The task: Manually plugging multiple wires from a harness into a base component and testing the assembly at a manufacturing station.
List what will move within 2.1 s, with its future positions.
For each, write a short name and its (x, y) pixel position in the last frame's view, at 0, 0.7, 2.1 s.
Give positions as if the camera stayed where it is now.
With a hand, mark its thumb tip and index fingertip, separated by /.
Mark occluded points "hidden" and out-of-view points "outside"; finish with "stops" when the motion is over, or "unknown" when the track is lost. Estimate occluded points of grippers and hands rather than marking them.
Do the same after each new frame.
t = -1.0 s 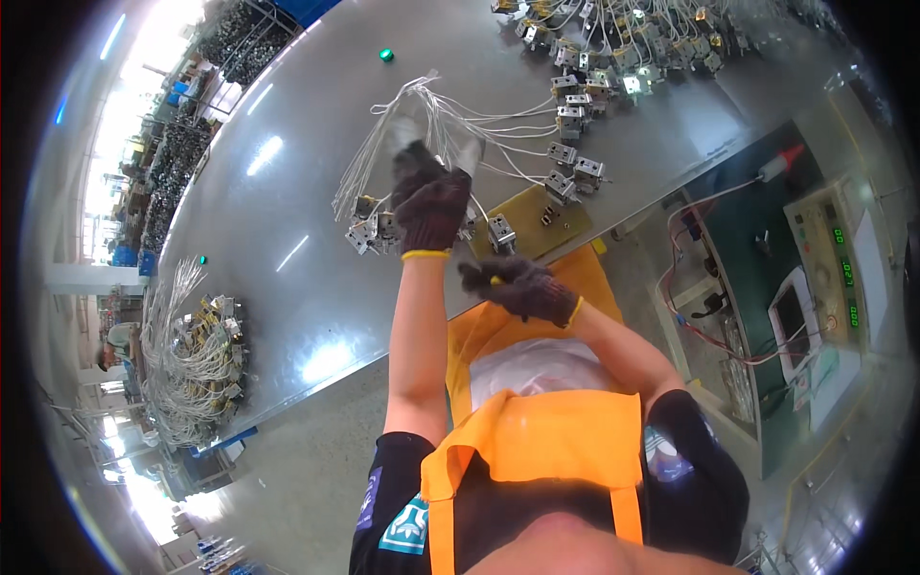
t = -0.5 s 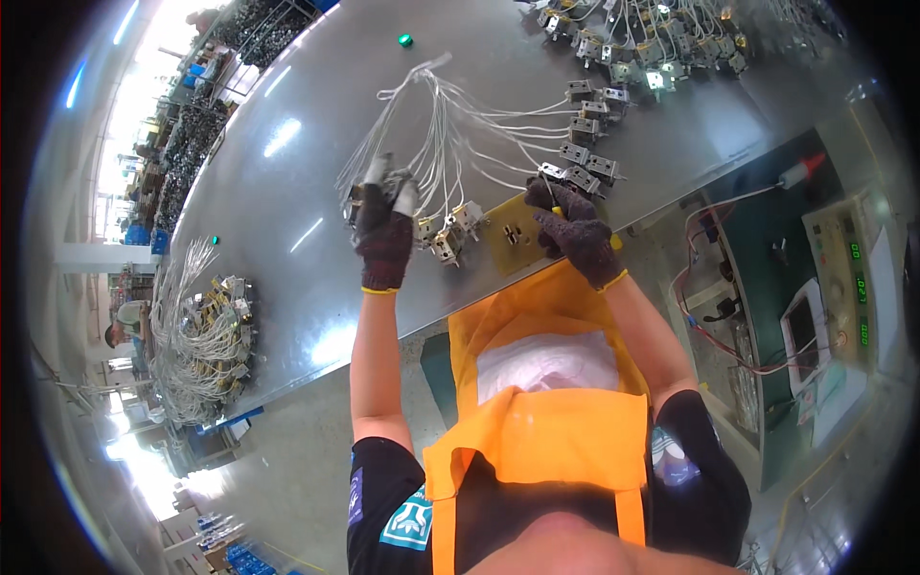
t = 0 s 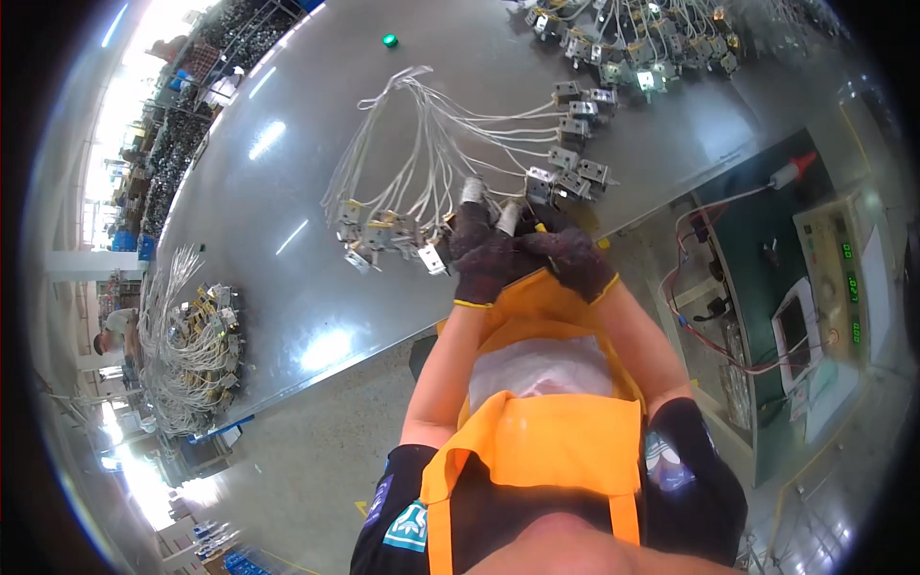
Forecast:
small yellow-handled screwdriver: (539, 226) hidden (554, 252)
left hand: (512, 215)/(488, 180) (529, 234)/(496, 204) (522, 256)/(511, 235)
right hand: (522, 244)/(512, 219) (543, 238)/(531, 209) (539, 239)/(526, 217)

